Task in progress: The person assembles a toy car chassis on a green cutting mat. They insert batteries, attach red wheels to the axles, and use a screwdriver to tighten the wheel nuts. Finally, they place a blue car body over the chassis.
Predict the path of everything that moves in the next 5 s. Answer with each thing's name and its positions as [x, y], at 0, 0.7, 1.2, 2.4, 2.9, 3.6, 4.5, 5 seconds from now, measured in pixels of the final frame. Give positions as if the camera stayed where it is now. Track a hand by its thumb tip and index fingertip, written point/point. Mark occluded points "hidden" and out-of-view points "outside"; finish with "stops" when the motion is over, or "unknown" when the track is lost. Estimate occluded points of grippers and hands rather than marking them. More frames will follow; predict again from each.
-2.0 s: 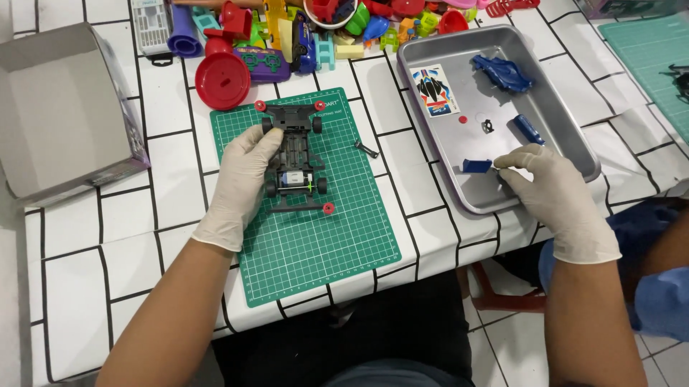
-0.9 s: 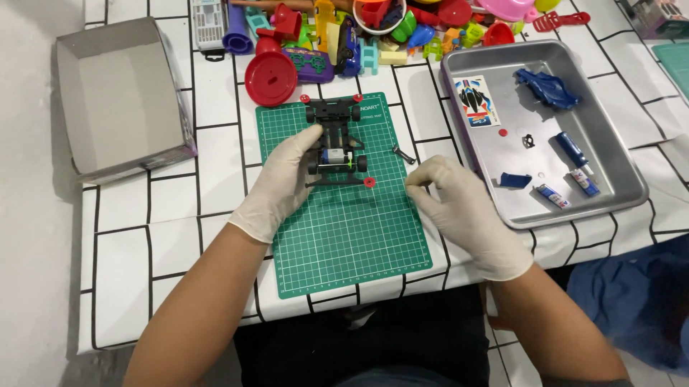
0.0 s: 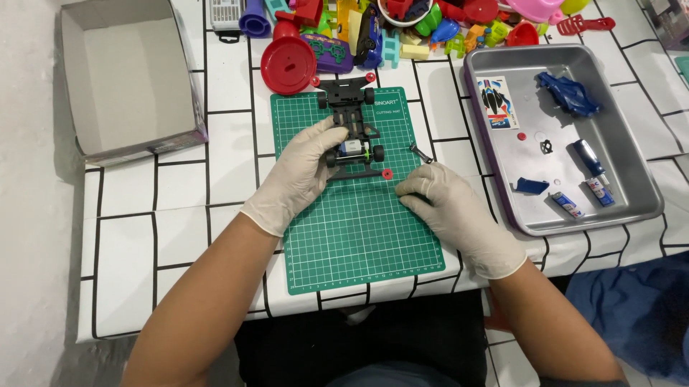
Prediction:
black toy car chassis: [349, 127] [356, 136] [359, 141] stops
left hand: [351, 131]/[357, 114] [366, 143]/[369, 124] [378, 149]/[372, 133] stops
right hand: [401, 200]/[399, 195] [403, 184]/[404, 180] [398, 188]/[399, 185] [392, 189]/[394, 186] [388, 190]/[392, 190] [401, 188]/[396, 183] [393, 192]/[393, 187] [390, 194]/[393, 191]

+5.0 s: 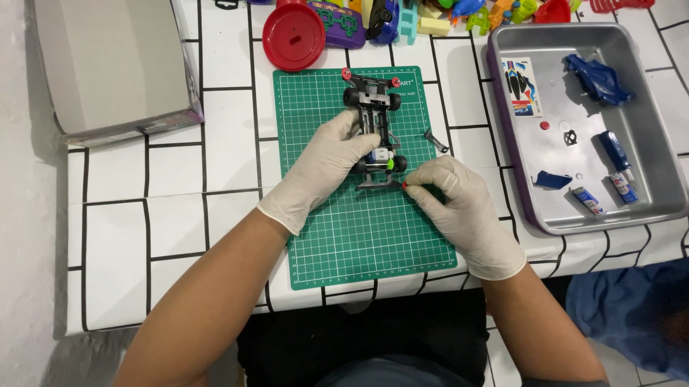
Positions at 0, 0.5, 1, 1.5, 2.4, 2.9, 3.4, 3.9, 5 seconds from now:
black toy car chassis: [375, 130] [377, 130] [376, 131] [376, 131] [371, 119] [369, 111] [357, 95] [366, 95] [366, 98]
small red roller wheel: [545, 126] [545, 126] [545, 126] [545, 126] [545, 126] [474, 149] [403, 171] [393, 170] [388, 168]
left hand: [394, 140]/[387, 122] [396, 143]/[390, 119] [396, 143]/[390, 121] [396, 144]/[389, 121] [376, 124]/[378, 100] [388, 135]/[387, 108] [382, 121]/[357, 78] [390, 123]/[367, 79] [389, 123]/[364, 77]
right hand: [404, 186]/[408, 183] [404, 187]/[409, 185] [409, 186]/[407, 181] [407, 186]/[409, 186] [565, 125]/[556, 119] [552, 131]/[551, 134] [402, 178]/[398, 160] [383, 177]/[389, 156] [378, 178]/[387, 159]

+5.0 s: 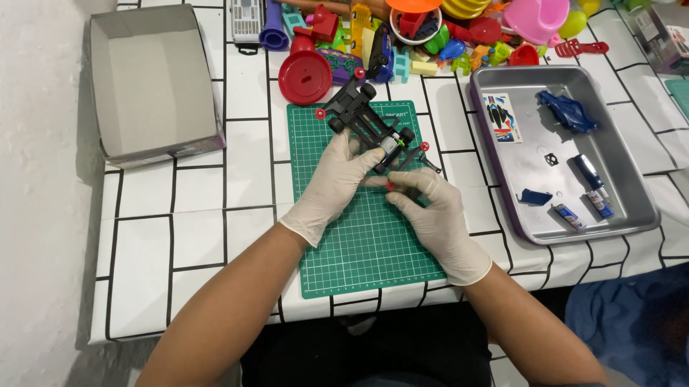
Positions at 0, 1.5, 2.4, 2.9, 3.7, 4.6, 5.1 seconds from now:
left hand: [391, 147]/[368, 110] [381, 142]/[382, 128] [389, 147]/[385, 128] [391, 153]/[375, 118] [392, 156]/[373, 121] stops
right hand: [382, 195]/[389, 178] [559, 212]/[552, 208] [503, 191]/[504, 186] [393, 183]/[396, 178] [392, 185]/[394, 179] stops

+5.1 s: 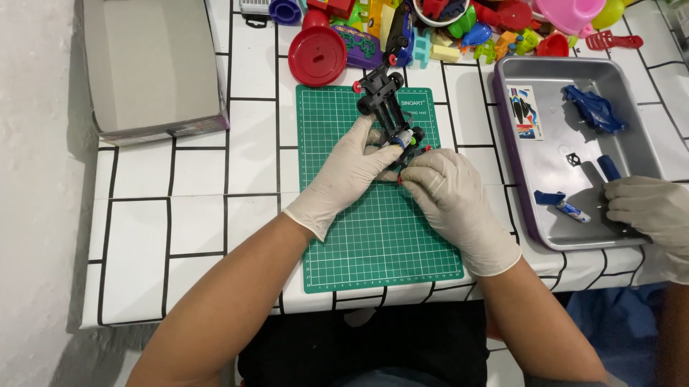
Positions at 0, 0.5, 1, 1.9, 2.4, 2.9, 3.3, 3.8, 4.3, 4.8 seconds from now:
black toy car chassis: [391, 118] [389, 119] [390, 119] [391, 120] [395, 117] [398, 133] [384, 142] [394, 145] [396, 149] [397, 150]
small red roller wheel: [401, 181] [399, 179] [402, 181] [399, 183] [402, 182] [371, 193] [364, 203] [373, 203] stops
blue-handled screwdriver: [609, 169] [609, 169] [609, 169] [609, 169] [609, 169] [611, 163] [546, 103] [478, 73] [479, 77] [475, 79]
left hand: [406, 149]/[385, 108] [408, 150]/[384, 110] [408, 150]/[388, 111] [408, 150]/[384, 110] [409, 149]/[390, 106] [396, 135]/[406, 120] [392, 135]/[395, 134] [409, 143]/[407, 140] [408, 147]/[408, 145] [411, 148]/[409, 147]
right hand: [401, 178]/[405, 175] [402, 180]/[407, 175] [407, 180]/[408, 172] [401, 180]/[404, 179] [404, 185]/[408, 175] [608, 169]/[613, 185] [539, 109]/[563, 57] [469, 79]/[522, 40] [476, 82]/[520, 44] [475, 85]/[515, 44]

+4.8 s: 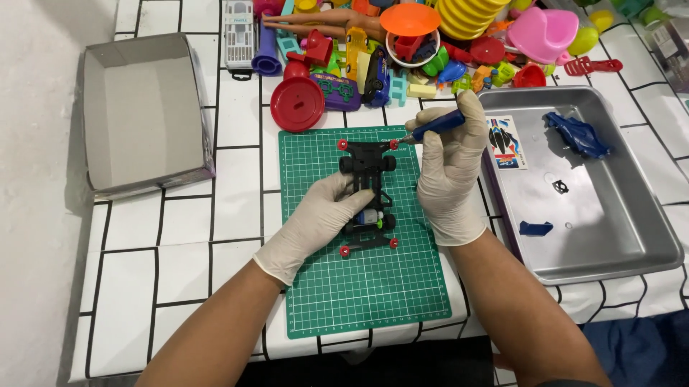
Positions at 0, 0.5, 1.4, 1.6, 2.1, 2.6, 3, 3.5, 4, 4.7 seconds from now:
black toy car chassis: [368, 195] [367, 195] [367, 196] [369, 199] [369, 201] [368, 201] [369, 201] [358, 179] stops
blue-handled screwdriver: [434, 127] [438, 127] [442, 129] [411, 143] [384, 143] [375, 143] [373, 143] [451, 215] [436, 233] [427, 240]
left hand: [381, 193]/[380, 191] [380, 193]/[382, 189] [384, 196]/[382, 194] [385, 203]/[384, 203] [380, 204]/[382, 204] [379, 204]/[380, 205] [374, 201]/[375, 202] [371, 183]/[366, 173] [375, 185]/[374, 176] [374, 185]/[373, 178]
right hand: [435, 132]/[468, 94] [437, 131]/[472, 94] [435, 127]/[475, 95] [409, 147]/[450, 108] [391, 147]/[416, 108] [387, 147]/[407, 104] [378, 147]/[395, 109] [455, 218]/[475, 185] [439, 234]/[455, 206] [425, 239]/[442, 209]

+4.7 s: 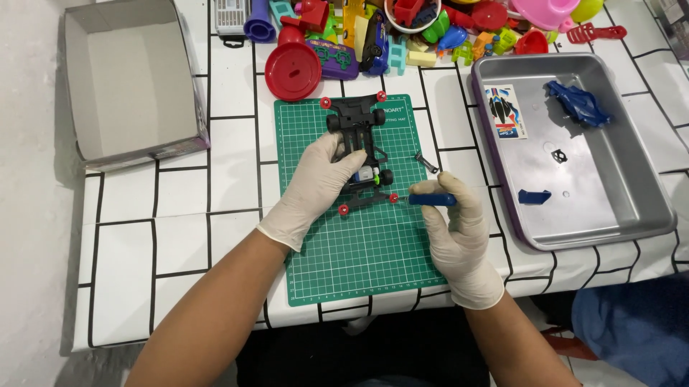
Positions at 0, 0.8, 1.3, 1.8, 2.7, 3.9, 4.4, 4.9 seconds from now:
blue-handled screwdriver: [428, 200] [387, 221] [382, 221] [378, 224] [404, 218] hidden [630, 194] [630, 194]
left hand: [373, 152]/[372, 146] [362, 152]/[359, 157] [361, 153]/[358, 155] [359, 153]/[358, 156] [361, 150]/[359, 158] [349, 146]/[346, 166] [336, 151]/[340, 155] [345, 153]/[341, 149]
right hand: [424, 206]/[442, 174] [388, 223]/[409, 208] [384, 221]/[402, 207] [376, 227]/[392, 195] [386, 218]/[397, 198] [593, 179]/[617, 157] [442, 185]/[437, 154] [433, 164]/[432, 153]

